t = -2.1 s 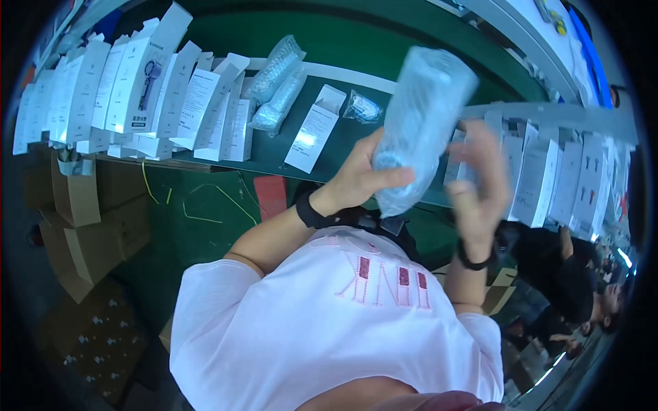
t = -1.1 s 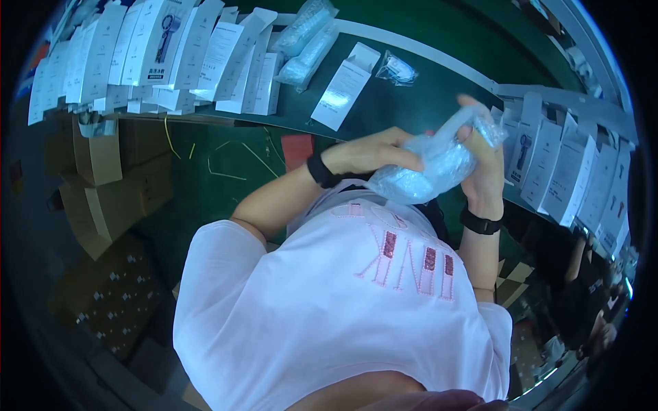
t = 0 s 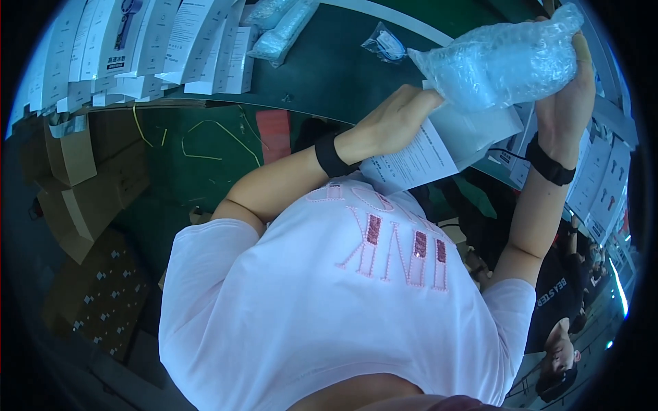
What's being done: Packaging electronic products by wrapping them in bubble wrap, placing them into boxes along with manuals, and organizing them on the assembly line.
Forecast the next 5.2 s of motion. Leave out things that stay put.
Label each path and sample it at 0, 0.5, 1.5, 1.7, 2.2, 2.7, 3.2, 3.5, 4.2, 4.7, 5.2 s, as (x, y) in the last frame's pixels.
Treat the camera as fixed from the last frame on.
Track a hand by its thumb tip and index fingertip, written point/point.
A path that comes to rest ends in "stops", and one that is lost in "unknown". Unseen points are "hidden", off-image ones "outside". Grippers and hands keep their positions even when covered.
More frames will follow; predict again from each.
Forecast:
bubble-wrapped handheld fan: (499, 64) (446, 102) hidden hidden hidden hidden hidden hidden hidden hidden hidden
white product box: (427, 152) (414, 130) (415, 139) (431, 162) (423, 175) (427, 173) (424, 155) (426, 148) (451, 79) stops
small clear accessory bag: (386, 44) (386, 44) (484, 93) (469, 101) hidden hidden hidden hidden hidden hidden hidden
bubble-wrapped handheld fan: (285, 31) (285, 31) (285, 31) (285, 31) (285, 31) (285, 31) (285, 31) (285, 31) (387, 44) (490, 110) (377, 28)
left hand: (431, 92)/(442, 110) (412, 87)/(423, 85) (413, 71)/(418, 104) (436, 87)/(431, 130) (448, 118)/(442, 143) (433, 170)/(449, 124) (438, 145)/(441, 98) (433, 121)/(438, 90) (382, 80)/(378, 53) (449, 154)/(461, 102) (374, 45)/(362, 22)
right hand: (570, 42)/(546, 18) (462, 113)/(453, 86) (496, 79)/(493, 34) (475, 101)/(479, 67) (451, 169)/(440, 173) (463, 140)/(462, 100) (468, 139)/(460, 117) (449, 137)/(455, 104) (471, 98)/(500, 67) (501, 142)/(513, 120) (549, 186)/(574, 201)

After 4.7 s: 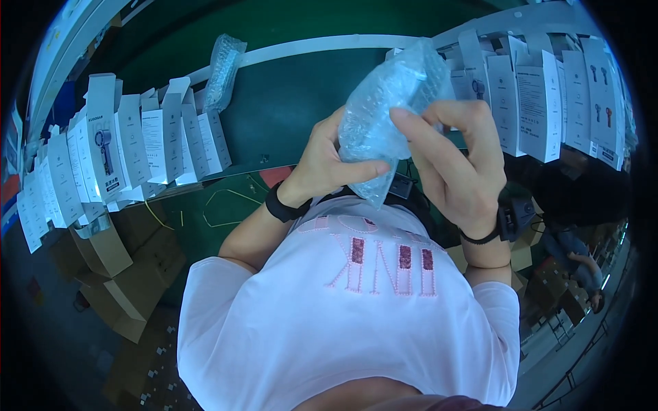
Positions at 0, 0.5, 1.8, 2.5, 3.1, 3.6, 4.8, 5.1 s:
bubble-wrapped handheld fan: (389, 113) (311, 63) (251, 93) stops
white product box: (539, 108) (539, 108) (342, 120) (302, 112) (279, 114) (279, 114) (336, 191) (335, 193)
bubble-wrapped handheld fan: hidden hidden (309, 55) (338, 58) (344, 109) (373, 144) (305, 127) (339, 83)
left hand: (384, 169)/(382, 110) (316, 80)/(296, 64) (328, 115)/(355, 110) (328, 121)/(282, 104) (361, 153)/(373, 105) (371, 150)/(366, 118) (311, 146)/(321, 150) (292, 144)/(308, 150)
right hand: (420, 137)/(407, 113) (535, 137)/(569, 137) (376, 139)/(384, 100) (347, 39)/(358, 35) (401, 134)/(375, 105) (374, 107)/(371, 77) (276, 56)/(258, 50) (381, 6)/outside

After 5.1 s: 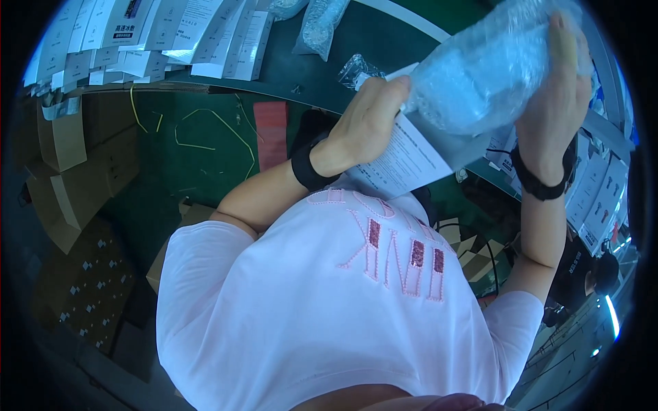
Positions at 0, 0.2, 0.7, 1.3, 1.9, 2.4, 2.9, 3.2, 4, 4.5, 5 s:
bubble-wrapped handheld fan: (321, 26) (321, 26) (321, 26) (321, 26) (321, 26) (321, 26) (321, 26) (321, 26) (321, 26) (323, 6) (337, 49)
white product box: (406, 156) (408, 162) (286, 112) (392, 122) (448, 178) (472, 172) (479, 170) (507, 171) (528, 121) (494, 88) (494, 88)
bubble-wrapped handheld fan: (488, 72) (473, 103) (290, 77) (429, 90) hidden hidden hidden hidden hidden hidden hidden
small clear accessory bag: (360, 73) (360, 73) (360, 73) (488, 39) hidden hidden hidden hidden hidden hidden hidden
white product box: hidden hidden hidden hidden hidden (542, 155) (542, 155) (542, 155) (525, 143) (429, 83) hidden
left hand: (403, 88)/(403, 103) (417, 105)/(411, 112) (230, 95)/(245, 82) (380, 49)/(403, 70) (467, 140)/(458, 124) (443, 179)/(469, 139) (442, 157)/(456, 110) (452, 154)/(472, 125) (482, 143)/(479, 85) (336, 40)/(300, 10) (318, 106)/(317, 57)
right hand: (541, 51)/(550, 17) (513, 90)/(491, 58) (409, 41)/(408, 24) (518, 39)/(512, 37) (460, 165)/(447, 168) (469, 156)/(473, 112) (469, 166)/(461, 139) (455, 178)/(483, 135) (510, 183)/(542, 175) (438, 86)/(466, 90) (368, 69)/(405, 50)

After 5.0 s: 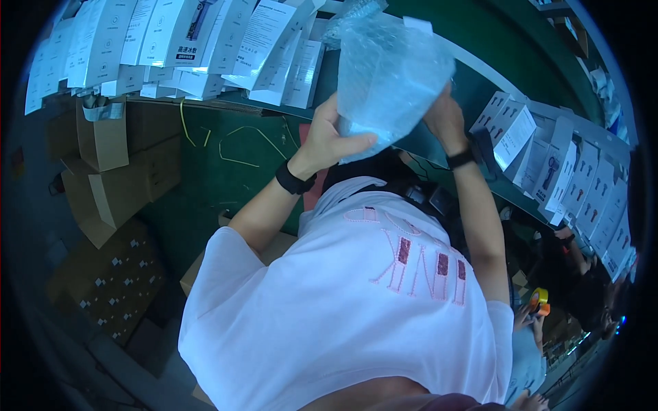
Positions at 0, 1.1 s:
bubble-wrapped handheld fan: (389, 87) (472, 141)
left hand: (371, 141)/(369, 94) (427, 170)/(440, 119)
right hand: (412, 100)/(445, 81) (490, 171)/(496, 145)

